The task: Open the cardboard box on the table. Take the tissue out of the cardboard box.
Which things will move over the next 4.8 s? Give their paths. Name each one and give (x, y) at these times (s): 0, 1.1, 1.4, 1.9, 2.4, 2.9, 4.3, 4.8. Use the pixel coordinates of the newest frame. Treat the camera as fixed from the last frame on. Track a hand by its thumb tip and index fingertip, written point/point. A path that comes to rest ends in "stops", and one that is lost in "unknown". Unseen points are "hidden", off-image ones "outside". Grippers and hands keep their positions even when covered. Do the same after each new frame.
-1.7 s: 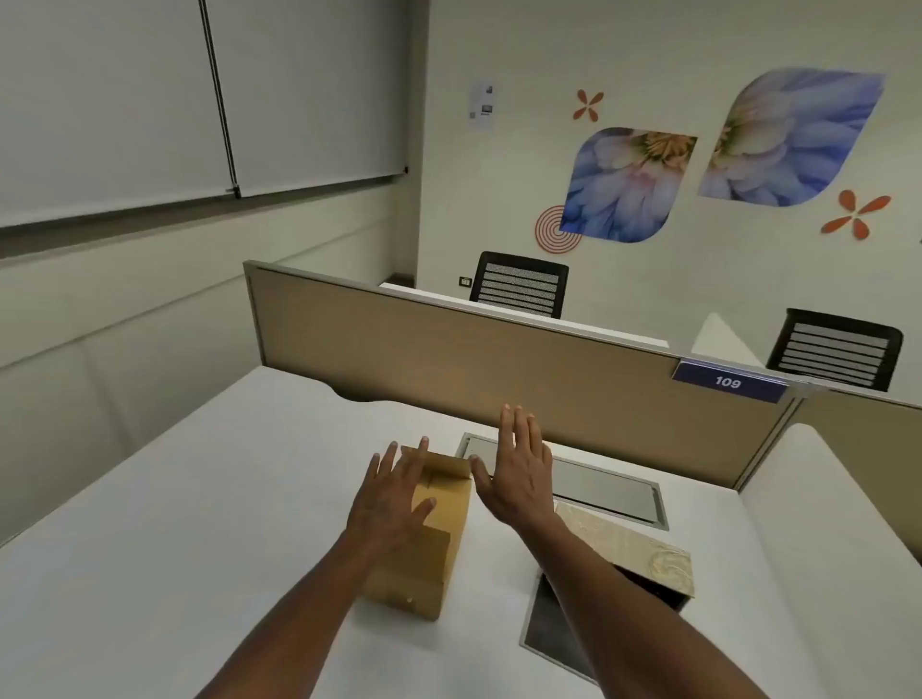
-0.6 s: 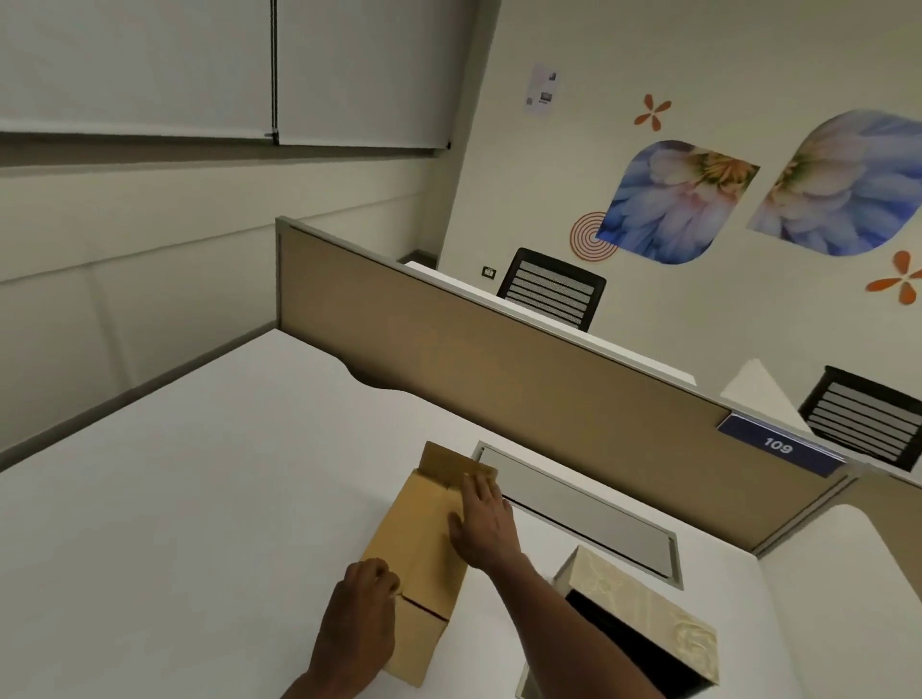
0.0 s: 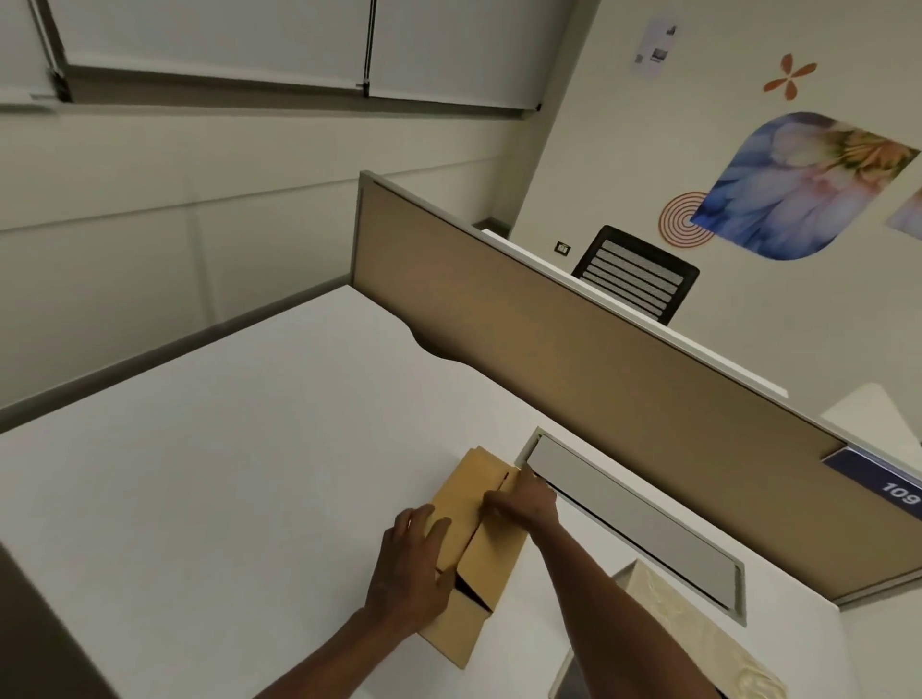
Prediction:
brown cardboard box: (473, 548) (470, 540) (476, 542) (475, 541) (477, 540) (472, 540) (455, 526) (455, 526)
stack of white tissues: hidden (456, 515) (456, 515) (454, 515) (453, 515) (449, 513) (524, 541) (550, 587)
left hand: (458, 583)/(447, 531) (402, 523)/(403, 523) (409, 523)/(408, 522) (408, 524)/(409, 529) (405, 521)/(408, 528) (401, 523)/(402, 529) (504, 453)/(509, 463) (576, 526)/(547, 511)
right hand: (481, 496)/(521, 470) (506, 568)/(511, 555) (482, 522)/(490, 512) (459, 502)/(473, 533) (452, 492)/(469, 529) (456, 483)/(478, 522) (546, 510)/(521, 506) (555, 554)/(542, 544)

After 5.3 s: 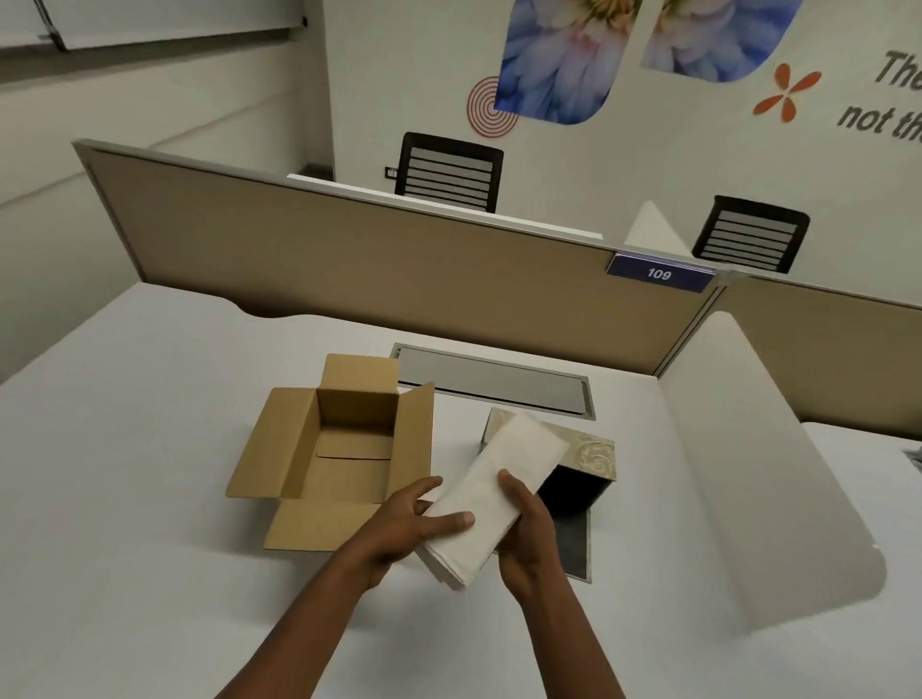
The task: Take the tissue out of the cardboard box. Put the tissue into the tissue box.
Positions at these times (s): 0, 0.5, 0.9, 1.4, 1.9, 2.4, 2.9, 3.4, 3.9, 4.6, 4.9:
stack of white tissues: (490, 497) (540, 604) (546, 628) (528, 629) (535, 626) (534, 616) (530, 614) (536, 589) (547, 512) (546, 506) (544, 504)
left hand: (474, 519)/(446, 480) (494, 629)/(503, 542) (488, 651)/(505, 574) (482, 647)/(492, 573) (480, 651)/(487, 577) (485, 630)/(472, 564) (486, 573)/(460, 570) (487, 560)/(456, 556) (505, 478)/(487, 479) (494, 472)/(477, 467) (492, 471)/(474, 468)
right hand: (497, 478)/(498, 472) (586, 644)/(582, 581) (584, 693)/(596, 581) (562, 680)/(559, 594) (570, 682)/(575, 602) (574, 658)/(586, 606) (573, 614)/(579, 617) (594, 573)/(580, 592) (605, 501)/(591, 519) (595, 510)/(590, 510) (592, 504)/(590, 515)

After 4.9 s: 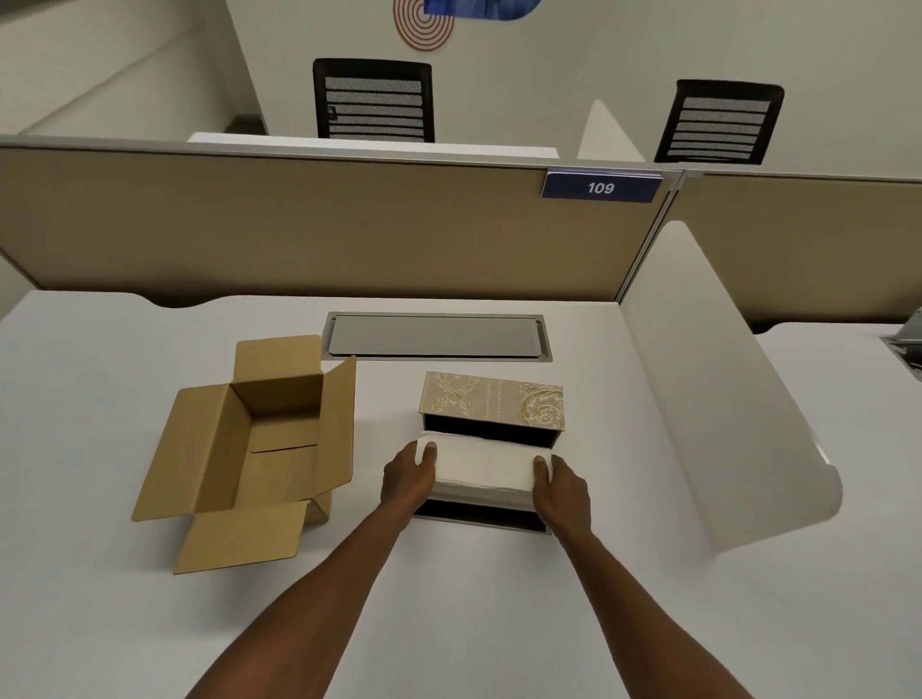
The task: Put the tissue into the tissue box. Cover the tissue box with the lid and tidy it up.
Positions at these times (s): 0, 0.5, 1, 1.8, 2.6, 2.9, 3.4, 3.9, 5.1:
beige patterned tissue box with hinged lid: (491, 418) (491, 418) (491, 418) (488, 413) (486, 436) (489, 441) (491, 445) (488, 457) (488, 464)
left hand: (430, 442)/(416, 438) (429, 441)/(417, 435) (429, 441)/(422, 437) (494, 497)/(477, 444) (495, 506)/(472, 463) (500, 499)/(474, 459) (503, 562)/(500, 525) (501, 511)/(496, 491) (446, 518)/(416, 495)
right hand: (541, 458)/(543, 467) (537, 453)/(538, 460) (539, 460)/(548, 465) (516, 400)/(534, 371) (483, 439)/(498, 408) (464, 436)/(488, 401) (460, 423)/(485, 410) (456, 452)/(480, 435) (463, 509)/(482, 472)

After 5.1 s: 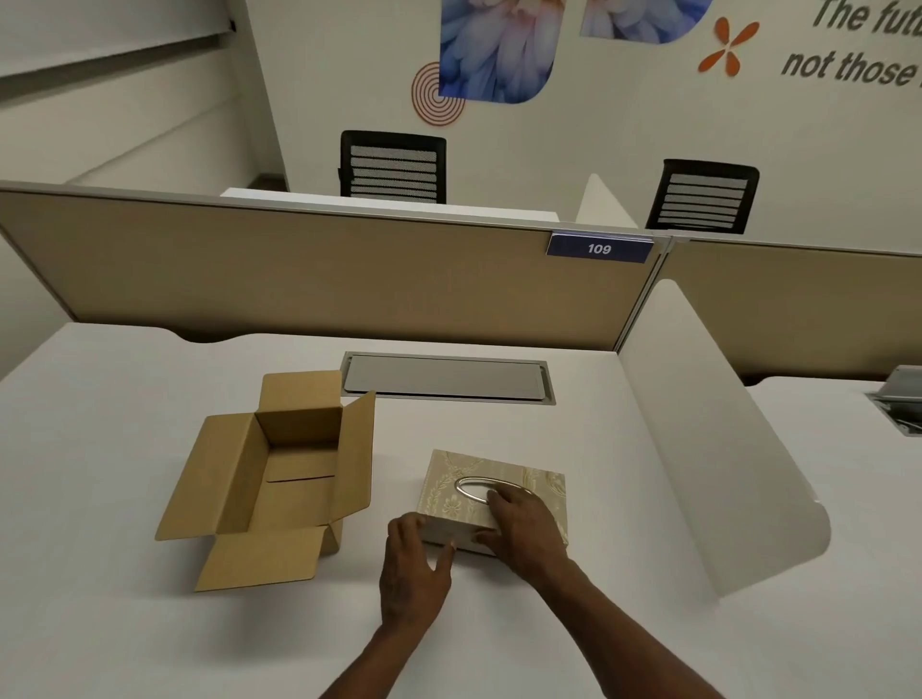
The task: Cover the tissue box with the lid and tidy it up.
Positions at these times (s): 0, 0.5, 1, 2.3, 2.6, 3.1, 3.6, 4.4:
beige patterned tissue box with hinged lid: (493, 504) (490, 505) (489, 504) (501, 510) (501, 510) (500, 510) (503, 510) (506, 519)
left hand: (456, 549)/(428, 525) (451, 532)/(417, 496) (453, 525)/(428, 497) (477, 499)/(425, 482) (479, 498)/(432, 484) (476, 498)/(436, 491) (471, 488)/(432, 484) (453, 502)/(442, 499)
right hand: (473, 541)/(491, 505) (482, 534)/(564, 487) (507, 507)/(562, 478) (529, 496)/(571, 481) (530, 489)/(565, 483) (535, 495)/(566, 481) (553, 493)/(559, 488) (573, 515)/(567, 518)

